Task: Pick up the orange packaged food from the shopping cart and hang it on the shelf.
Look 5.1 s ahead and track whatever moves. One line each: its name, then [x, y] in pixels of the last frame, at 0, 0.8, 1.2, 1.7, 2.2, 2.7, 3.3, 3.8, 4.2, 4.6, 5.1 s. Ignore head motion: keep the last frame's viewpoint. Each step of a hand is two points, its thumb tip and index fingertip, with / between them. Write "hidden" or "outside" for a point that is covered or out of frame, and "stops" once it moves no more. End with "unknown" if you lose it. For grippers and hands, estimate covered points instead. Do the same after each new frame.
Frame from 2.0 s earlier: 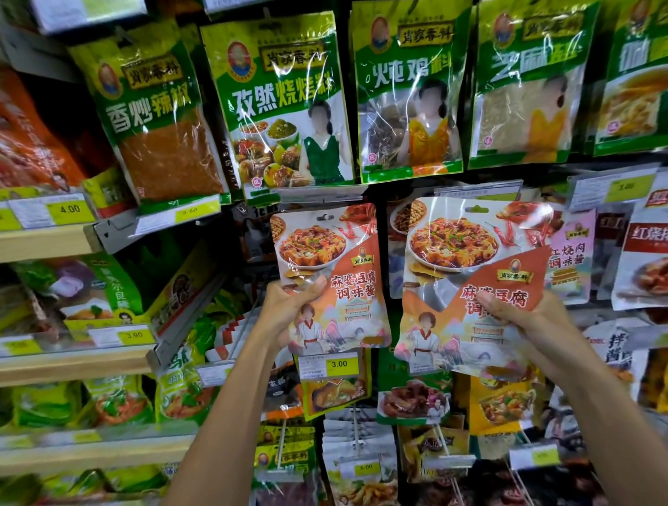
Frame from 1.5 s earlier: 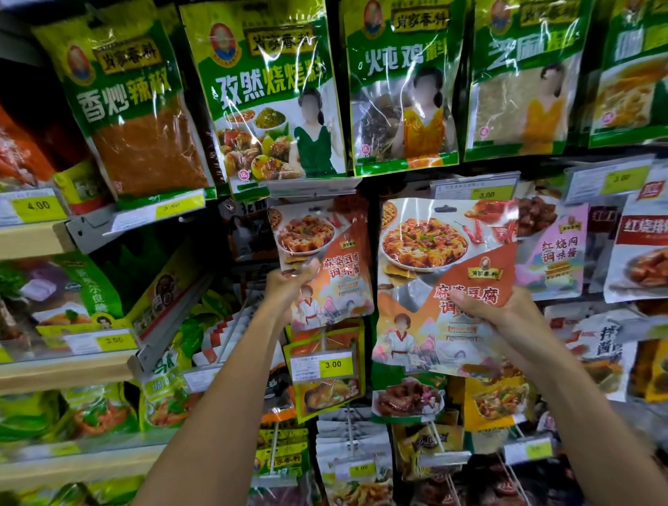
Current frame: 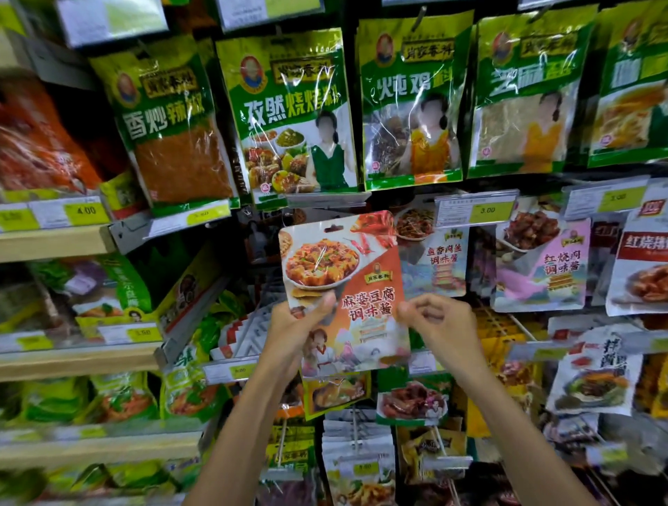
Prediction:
orange mapo tofu sauce packet: [344, 293] [338, 280] [334, 271] [333, 262] [337, 263] [349, 261] hidden hidden hidden hidden hidden
left hand: [337, 299]/[330, 314] [334, 281]/[329, 290] [332, 270]/[328, 283] [332, 263]/[322, 266] [327, 272]/[313, 278] [389, 332]/[391, 328] outside outside outside outside outside
right hand: [399, 303]/[399, 314] [464, 194]/[466, 181] [468, 196]/[468, 182] [468, 198]/[470, 182] [467, 196]/[470, 182] [515, 330]/[516, 311] outside outside outside outside outside

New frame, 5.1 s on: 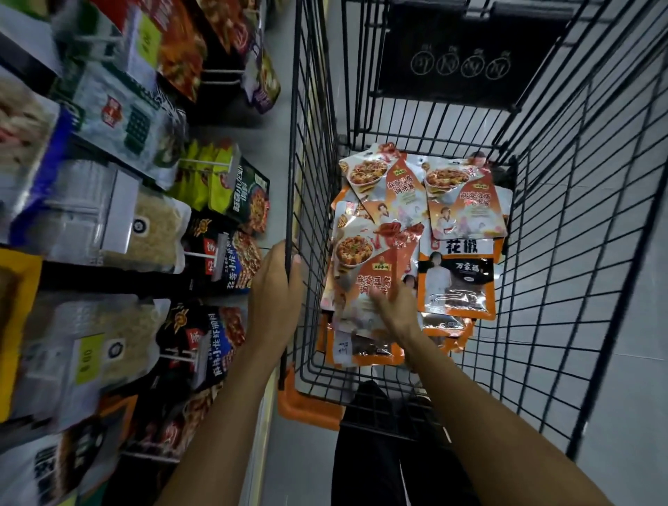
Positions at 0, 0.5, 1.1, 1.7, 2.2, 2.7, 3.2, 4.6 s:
orange mapo tofu sauce packet: [374, 276] [395, 242] [370, 242] [372, 234] [391, 216] [425, 165] hidden hidden
orange mapo tofu sauce packet: [464, 200] [464, 200] [461, 199] [460, 197] [492, 181] outside hidden hidden
left hand: [296, 253]/[296, 244] [389, 235]/[371, 236] [369, 238]/[349, 245] [369, 227]/[347, 236] [399, 210]/[366, 228] [444, 161]/[378, 162] unknown
right hand: [369, 285]/[374, 281] [428, 255]/[418, 258] [469, 201]/[487, 201] [455, 212]/[468, 211] [487, 191]/[496, 196] outside/[666, 183] unknown

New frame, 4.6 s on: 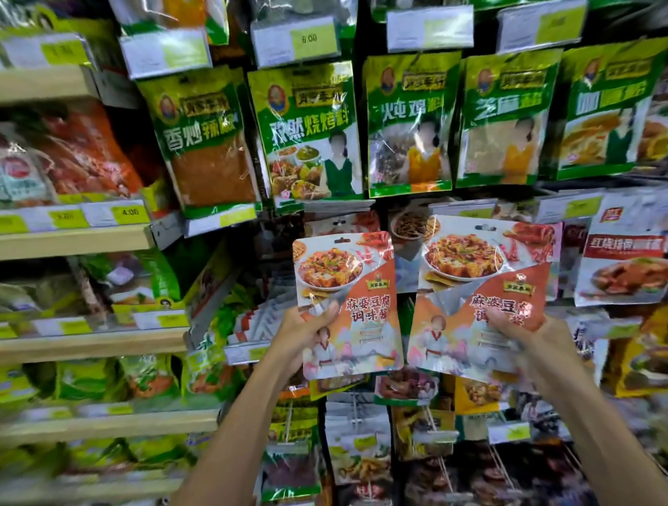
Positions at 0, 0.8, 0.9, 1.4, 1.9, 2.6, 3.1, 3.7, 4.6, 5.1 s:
orange mapo tofu sauce packet: [348, 304] [344, 278] [344, 276] [338, 266] [341, 264] [310, 253] hidden hidden hidden hidden
orange mapo tofu sauce packet: [481, 298] [450, 284] [447, 285] [431, 291] [428, 300] [369, 298] [346, 285] [344, 277] [341, 264] [347, 264]
left hand: [342, 307]/[333, 323] [339, 281]/[333, 301] [339, 279]/[330, 302] [333, 266]/[324, 281] [331, 280]/[316, 277] [364, 303]/[358, 308] [343, 291]/[334, 304] [340, 284]/[333, 297] [335, 270]/[331, 279] [364, 314]/[372, 319]
right hand: [486, 310]/[485, 307] [457, 296]/[456, 289] [454, 297]/[453, 291] [440, 304]/[441, 297] [437, 311]/[438, 302] [380, 303]/[379, 300] [451, 207]/[460, 188] [445, 209]/[457, 194] [446, 213]/[460, 193] [458, 340]/[461, 334]

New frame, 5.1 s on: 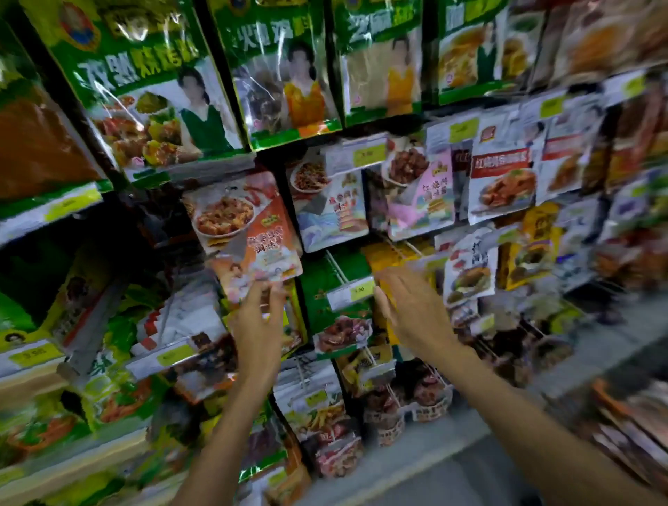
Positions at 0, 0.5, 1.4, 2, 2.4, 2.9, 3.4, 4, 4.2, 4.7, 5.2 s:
orange mapo tofu sauce packet: hidden [661, 438] [661, 438] [661, 438] [658, 438] outside outside outside outside outside outside
left hand: [277, 284]/[287, 287] [490, 466]/[506, 475] outside [666, 353]/[651, 340] [659, 348]/[658, 347] outside outside outside outside outside outside
right hand: [376, 285]/[379, 278] outside outside outside [667, 435]/[667, 449] outside outside outside outside outside outside

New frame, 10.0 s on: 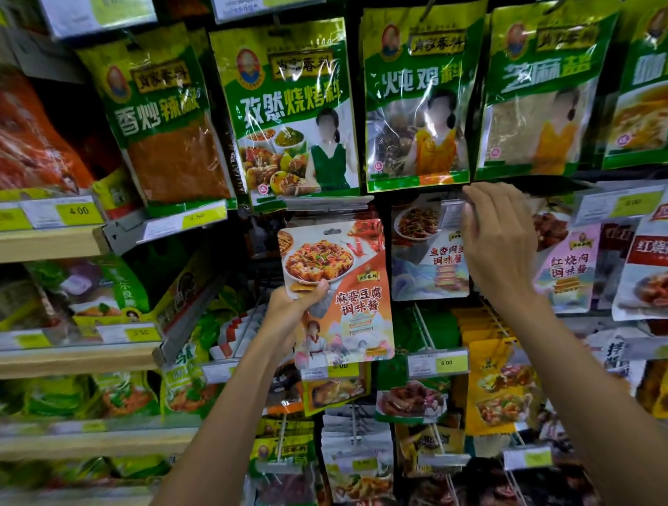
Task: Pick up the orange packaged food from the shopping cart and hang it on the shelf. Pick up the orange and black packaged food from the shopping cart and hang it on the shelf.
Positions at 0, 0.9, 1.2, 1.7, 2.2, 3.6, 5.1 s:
orange mapo tofu sauce packet: [336, 293] [335, 277] [338, 278] [358, 283] hidden hidden hidden
left hand: [328, 285]/[328, 292] [331, 288]/[318, 283] [315, 293]/[291, 283] [526, 461]/[536, 476] outside outside outside
right hand: [473, 200]/[476, 188] [478, 199]/[488, 183] [488, 209]/[497, 189] outside outside outside outside

